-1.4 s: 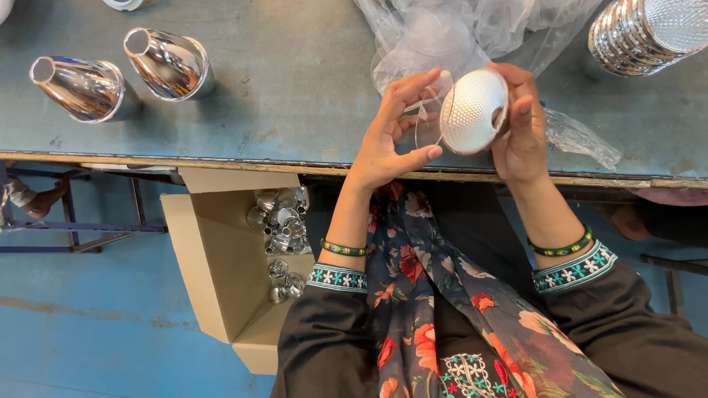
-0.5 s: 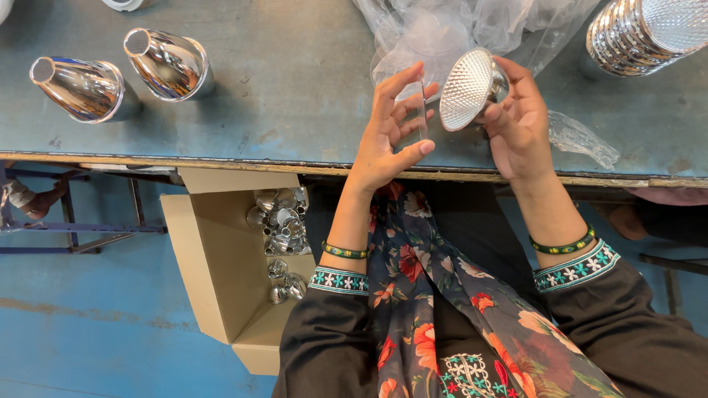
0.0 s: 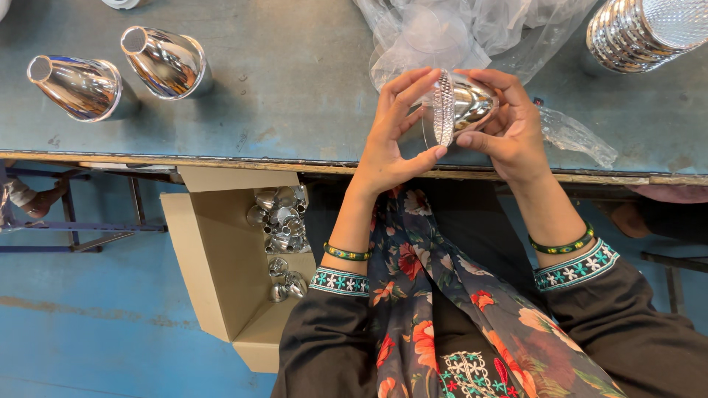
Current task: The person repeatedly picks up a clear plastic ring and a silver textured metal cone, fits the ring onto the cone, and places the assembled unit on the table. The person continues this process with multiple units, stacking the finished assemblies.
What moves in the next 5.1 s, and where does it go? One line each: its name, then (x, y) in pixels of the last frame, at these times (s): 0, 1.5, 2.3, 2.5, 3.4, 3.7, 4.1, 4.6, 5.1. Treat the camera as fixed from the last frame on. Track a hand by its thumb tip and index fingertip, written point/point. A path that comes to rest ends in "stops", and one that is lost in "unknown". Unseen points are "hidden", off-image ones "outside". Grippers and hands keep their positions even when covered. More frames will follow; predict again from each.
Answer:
silver textured metal cone: (466, 107) (462, 118) (446, 114) (472, 108) (467, 130) (466, 130) (470, 130) (453, 132) (457, 141)
clear plastic disc: (436, 114) (441, 125) (443, 117) (473, 109) (468, 141) (467, 142) (472, 142) (454, 135) (458, 147)
left hand: (446, 151)/(431, 82) (459, 169)/(443, 96) (461, 152)/(460, 100) (468, 153)/(412, 81) (462, 149)/(461, 100) (463, 147)/(463, 106) (467, 145)/(455, 105) (450, 128)/(444, 97) (458, 141)/(452, 114)
right hand: (460, 142)/(476, 77) (470, 138)/(470, 80) (448, 141)/(470, 79) (471, 125)/(484, 76) (473, 141)/(479, 119) (470, 141)/(481, 122) (475, 134)/(489, 120) (508, 102)/(503, 104) (466, 133)/(473, 116)

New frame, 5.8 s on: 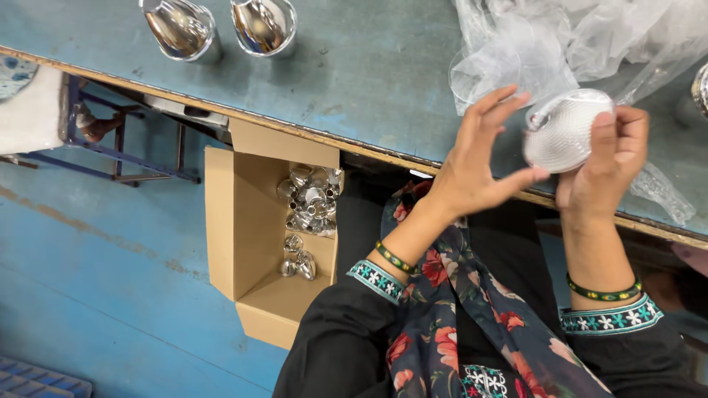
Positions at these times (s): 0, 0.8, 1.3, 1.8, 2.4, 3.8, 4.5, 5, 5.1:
silver textured metal cone: (566, 130) outside outside stops
silver textured metal cone: hidden hidden hidden outside outside outside (580, 117) (569, 125) (568, 124)
clear plastic disc: hidden hidden hidden hidden (527, 95) (498, 96) (510, 108) (528, 124) (530, 122)
left hand: (541, 177)/(519, 98) outside outside (544, 59)/outside (538, 112)/(519, 65) (490, 96)/(480, 46) (505, 130)/(501, 59) (519, 160)/(524, 81) (521, 162)/(528, 85)
right hand: (607, 109)/(606, 114) (558, 127)/(573, 106) (562, 120)/(543, 141) (538, 129)/(546, 114) (567, 119)/(580, 100) outside (574, 158)/(649, 101) (571, 156)/(602, 92) (565, 158)/(602, 90)

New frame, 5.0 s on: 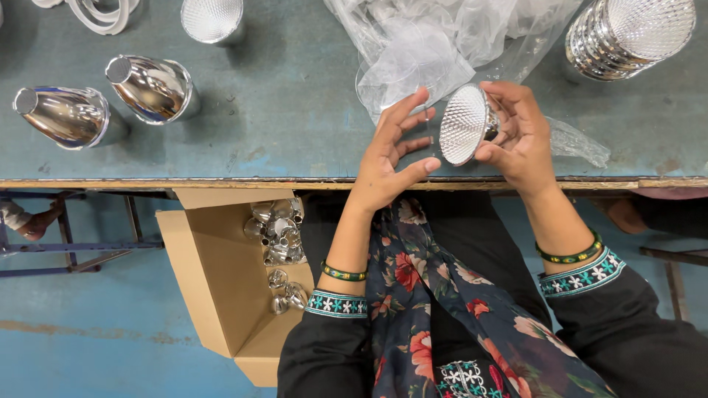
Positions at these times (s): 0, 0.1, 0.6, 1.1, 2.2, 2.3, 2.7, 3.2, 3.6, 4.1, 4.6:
silver textured metal cone: (469, 124) (468, 123) (469, 131) (468, 135) (455, 145) (467, 144) (477, 142) (481, 147) (481, 147) (490, 132) (469, 125)
clear plastic disc: (434, 130) (435, 129) (441, 131) (444, 135) (453, 145) (466, 144) (478, 145) (484, 153) (485, 155) (496, 135) (481, 135)
left hand: (436, 165)/(418, 93) (439, 166)/(423, 96) (447, 170)/(439, 101) (449, 175)/(442, 104) (462, 177)/(488, 145) (467, 170)/(499, 144) (472, 157)/(448, 101) (480, 166)/(455, 124) (480, 168)/(453, 127) (477, 166)/(450, 114) (476, 171)/(451, 120)
right hand: (478, 152)/(491, 86) (474, 155)/(490, 84) (444, 173)/(467, 104) (441, 180)/(464, 106) (448, 163)/(458, 109) (455, 150)/(464, 110) (483, 141)/(478, 107) (490, 145)/(490, 127) (490, 148)/(489, 131) (517, 115)/(509, 101) (507, 112)/(489, 100)

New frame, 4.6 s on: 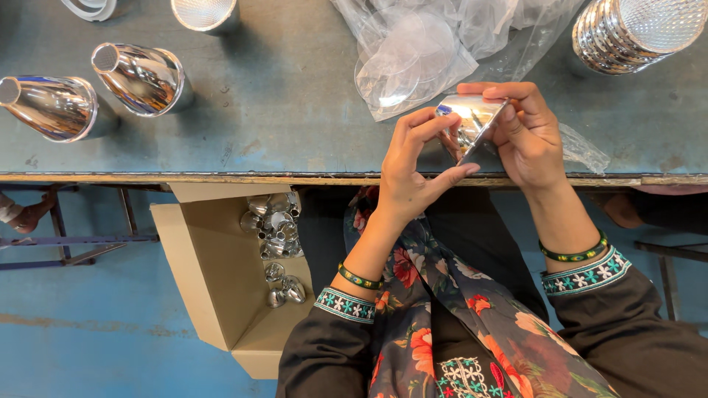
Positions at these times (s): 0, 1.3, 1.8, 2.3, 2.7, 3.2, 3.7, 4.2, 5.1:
silver textured metal cone: (470, 122) outside outside stops
silver textured metal cone: (660, 20) (660, 20) (660, 20) (660, 20) (660, 20) (660, 20) (646, 4) (663, 7) (504, 95)
clear plastic disc: hidden hidden hidden hidden (417, 23) (394, 110) (420, 114) (423, 114) (425, 122)
left hand: (477, 169)/(452, 117) outside outside (426, 71)/(406, 12) (441, 55)/outside (372, 103)/(382, 52) (411, 128)/(409, 58) (417, 133)/(414, 64) (414, 147)/(417, 71)
right hand: (510, 108)/(491, 95) (486, 119)/(466, 103) (489, 116)/(467, 101) (482, 120)/(463, 106) (476, 126)/(460, 111) (585, 78)/outside (599, 42)/outside (617, 48)/outside (549, 115)/(518, 61)

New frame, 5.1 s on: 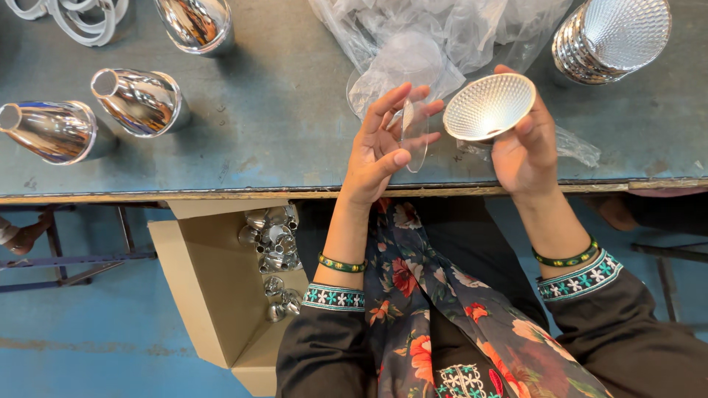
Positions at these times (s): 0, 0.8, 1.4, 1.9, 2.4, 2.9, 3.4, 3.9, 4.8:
silver textured metal cone: (489, 107) (469, 143) (463, 155) (462, 155) (460, 153) (456, 141) (487, 134) (481, 146) (464, 154)
clear plastic disc: (415, 135) (449, 151) (446, 157) (448, 157) (450, 155) (453, 141) (486, 136) (483, 153) (464, 158)
left hand: (404, 159)/(405, 87) (462, 201)/(455, 132) (462, 199)/(455, 128) (467, 200)/(451, 124) (470, 197)/(450, 127) (470, 181)/(471, 118) (467, 157)/(452, 113) (466, 169)/(455, 122) (460, 159)/(450, 130)
right hand: (532, 126)/(502, 74) (497, 139)/(469, 109) (483, 147)/(457, 119) (476, 146)/(456, 120) (483, 143)/(455, 120) (451, 159)/(461, 107) (498, 145)/(497, 103) (490, 149)/(490, 132) (473, 150)/(482, 122)

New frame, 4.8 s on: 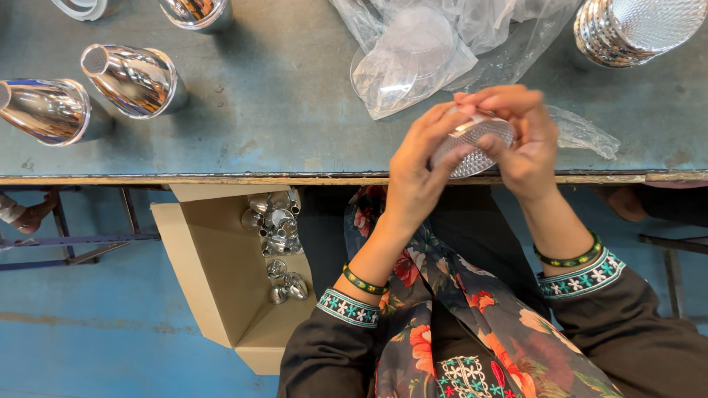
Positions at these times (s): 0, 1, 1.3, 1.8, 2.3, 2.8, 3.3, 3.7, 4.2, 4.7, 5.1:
silver textured metal cone: (472, 144) (478, 153) (474, 151) (495, 144) (327, 93) (225, 90) (225, 82) stops
clear plastic disc: (472, 148) (478, 159) (474, 157) (497, 146) (327, 91) (225, 87) stops
silver textured metal cone: (657, 19) (657, 19) (657, 19) (657, 19) (657, 19) (657, 19) (657, 19) (657, 19) (651, 4) outside outside
clear plastic disc: hidden hidden hidden hidden hidden hidden hidden (374, 52) (358, 97) (362, 98) (381, 101)
left hand: (468, 149)/(457, 117) (480, 155)/(467, 127) (475, 148)/(461, 120) (482, 186)/(449, 122) (361, 125)/(303, 88) (267, 98)/(195, 87) (425, 103)/(380, 41) (402, 79)/(351, 18) (354, 96)/(336, 51) (358, 103)/(337, 50) (362, 116)/(351, 45)
right hand: (482, 140)/(492, 109) (488, 143)/(499, 126) (487, 145)/(498, 130) (512, 121)/(513, 110) (510, 122)/(492, 100) (491, 122)/(483, 105) (480, 129)/(476, 109) (478, 139)/(472, 122) (577, 58)/(688, 1) (617, 37)/outside (664, 77)/outside

